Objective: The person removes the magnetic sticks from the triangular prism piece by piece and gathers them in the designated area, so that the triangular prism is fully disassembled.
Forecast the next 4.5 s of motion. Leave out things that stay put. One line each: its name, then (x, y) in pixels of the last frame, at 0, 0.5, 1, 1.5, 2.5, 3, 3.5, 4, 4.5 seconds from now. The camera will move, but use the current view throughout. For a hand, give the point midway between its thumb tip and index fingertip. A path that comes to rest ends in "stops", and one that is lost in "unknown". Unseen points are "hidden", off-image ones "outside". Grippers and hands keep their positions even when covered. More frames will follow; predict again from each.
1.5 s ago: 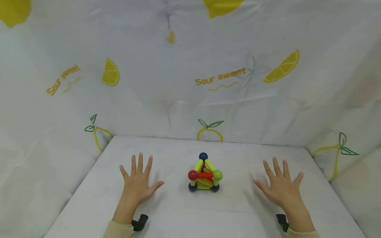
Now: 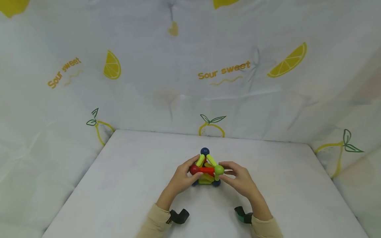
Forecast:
green magnetic ball: (219, 170) (219, 170) (220, 170) (220, 170) (221, 170) (220, 170) (236, 164) (233, 160) (233, 156)
right hand: (223, 171) (221, 171) (221, 171) (221, 170) (222, 170) (224, 170) (239, 164) (237, 159) (237, 156)

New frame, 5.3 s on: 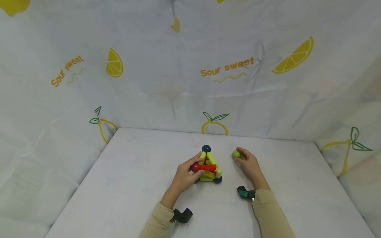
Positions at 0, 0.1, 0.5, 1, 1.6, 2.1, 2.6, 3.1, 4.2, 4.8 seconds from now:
short red magnetic stick: (208, 167) (208, 167) (208, 167) (208, 167) (208, 167) (208, 167) (207, 167) (207, 167) (240, 156) (249, 161)
right hand: (241, 154) (241, 154) (243, 155) (243, 155) (225, 165) (221, 168) (217, 169) (216, 168) (250, 158) (258, 160)

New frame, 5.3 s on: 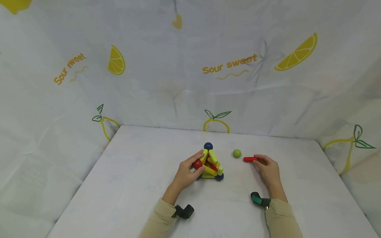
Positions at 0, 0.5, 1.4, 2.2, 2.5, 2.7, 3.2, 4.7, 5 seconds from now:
short lime magnetic stick: (213, 156) (213, 156) (213, 156) (213, 156) (213, 156) (213, 156) (213, 156) (224, 153) (232, 155)
right hand: (260, 158) (260, 159) (263, 153) (239, 154) (227, 158) (222, 158) (216, 158) (230, 155) (238, 156)

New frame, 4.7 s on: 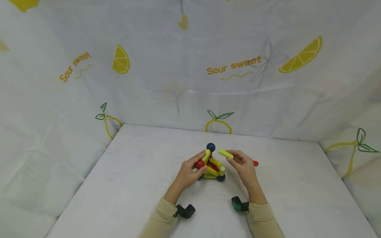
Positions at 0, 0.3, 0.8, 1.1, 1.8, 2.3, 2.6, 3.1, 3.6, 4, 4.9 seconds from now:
short lime magnetic stick: (226, 154) (235, 156) (250, 158) (253, 163) (253, 166) stops
right hand: (232, 155) (241, 157) (257, 161) (261, 163) (260, 165) (261, 167) (262, 168) (261, 163) (254, 161) (246, 162) (226, 168)

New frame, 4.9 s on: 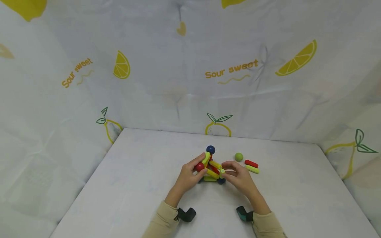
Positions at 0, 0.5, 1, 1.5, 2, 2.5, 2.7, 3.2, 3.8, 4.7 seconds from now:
short lime magnetic stick: (222, 173) (225, 172) (229, 168) (242, 166) (251, 170) stops
right hand: (226, 170) (229, 172) (235, 169) (248, 166) (259, 169) (261, 172) (262, 172) (264, 171) (255, 164) (221, 165)

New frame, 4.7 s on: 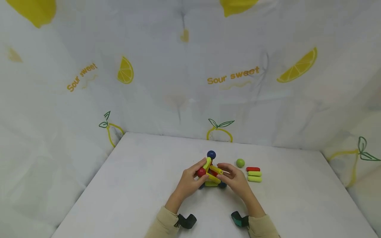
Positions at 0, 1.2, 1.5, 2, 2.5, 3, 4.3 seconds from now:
long yellow magnetic stick: (216, 169) (235, 165) (257, 165) (281, 170) (284, 172) stops
left hand: (212, 168) (211, 169) (208, 168) (207, 168) (206, 168) (205, 166) (205, 164)
right hand: (223, 170) (246, 164) (268, 164) (293, 171) (298, 173) (300, 174) (264, 159)

